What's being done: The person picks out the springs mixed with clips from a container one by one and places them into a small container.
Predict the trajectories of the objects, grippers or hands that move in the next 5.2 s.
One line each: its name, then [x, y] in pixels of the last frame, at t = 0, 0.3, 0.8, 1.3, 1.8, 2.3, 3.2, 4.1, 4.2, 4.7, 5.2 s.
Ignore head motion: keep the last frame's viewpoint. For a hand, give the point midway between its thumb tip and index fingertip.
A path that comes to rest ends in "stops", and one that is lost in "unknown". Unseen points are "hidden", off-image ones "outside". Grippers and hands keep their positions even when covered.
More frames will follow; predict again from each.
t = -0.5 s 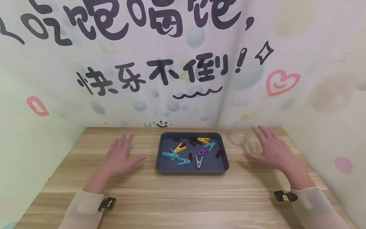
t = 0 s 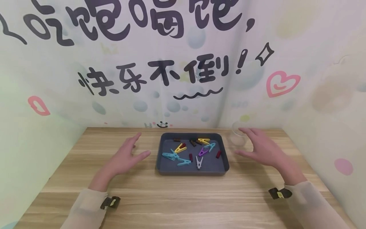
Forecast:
dark red spring: [218, 155] [218, 155] [218, 155] [218, 155] [218, 155] [218, 154] [215, 154] [226, 141] [228, 139] [240, 130] [244, 124]
left hand: [145, 141] [148, 142] [153, 144] [158, 147] [160, 149] stops
right hand: [237, 141] [231, 141] [222, 144] [217, 149] [217, 152] [218, 155] [217, 155] [226, 143] [228, 141] [240, 132] [243, 127]

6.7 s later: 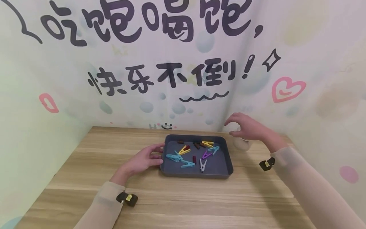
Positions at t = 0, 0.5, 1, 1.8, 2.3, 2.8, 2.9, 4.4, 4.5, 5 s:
brown spring: [203, 146] [203, 146] [203, 146] [201, 144] [202, 144] [203, 139] [204, 138] [236, 131] [238, 130] [245, 129]
right hand: [227, 130] [213, 134] [205, 141] [202, 146] [203, 144] [207, 142] [207, 141] [235, 132] [238, 131] [244, 131]

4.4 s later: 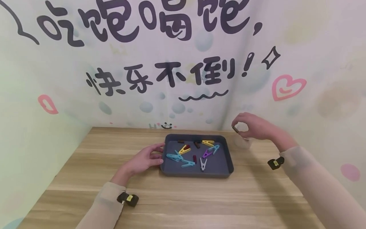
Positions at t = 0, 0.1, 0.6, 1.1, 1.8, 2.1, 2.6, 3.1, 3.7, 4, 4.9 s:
brown spring: [236, 130] [238, 129] [245, 128] [244, 138] hidden hidden hidden hidden hidden hidden hidden
dark red spring: [195, 159] [195, 159] [195, 159] [195, 159] [195, 159] [195, 159] [195, 159] [195, 159] [195, 159] [195, 158] [203, 150]
right hand: [235, 131] [238, 130] [244, 129] [244, 127] [227, 129] [218, 135] [204, 148] [194, 158] [193, 160] [194, 160] [202, 151]

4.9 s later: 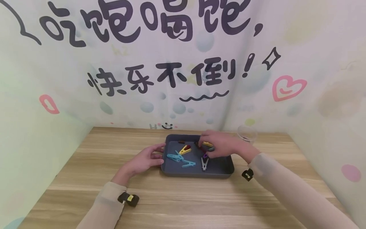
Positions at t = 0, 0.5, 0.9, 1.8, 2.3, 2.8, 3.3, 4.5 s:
dark red spring: [203, 151] [214, 144] [223, 140] [247, 131] [248, 130] [244, 139] hidden hidden
right hand: [202, 151] [213, 143] [222, 139] [246, 132] [247, 131] [245, 129] [238, 127] [207, 138]

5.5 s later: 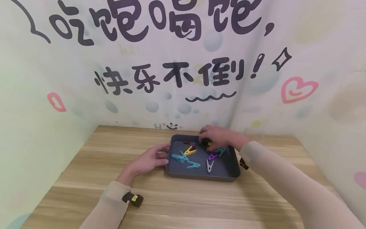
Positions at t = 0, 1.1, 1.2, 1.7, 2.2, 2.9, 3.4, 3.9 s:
dark brown spring: [203, 146] [204, 144] [205, 144] [209, 141] [218, 138] [234, 137] [244, 135] [254, 132]
right hand: [203, 146] [205, 144] [205, 144] [210, 142] [218, 140] [233, 137] [243, 135] [253, 133]

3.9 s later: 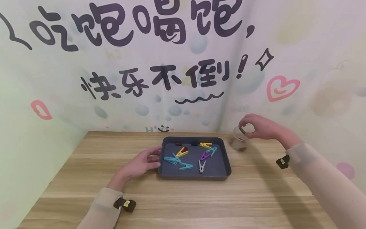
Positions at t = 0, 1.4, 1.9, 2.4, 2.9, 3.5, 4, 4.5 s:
black spring: [194, 144] [194, 144] [194, 144] [194, 144] [195, 144] [197, 145] [203, 140] [205, 139]
right hand: [241, 132] [218, 133] [204, 138] [198, 144] [196, 146] [199, 149] [201, 143] [205, 140]

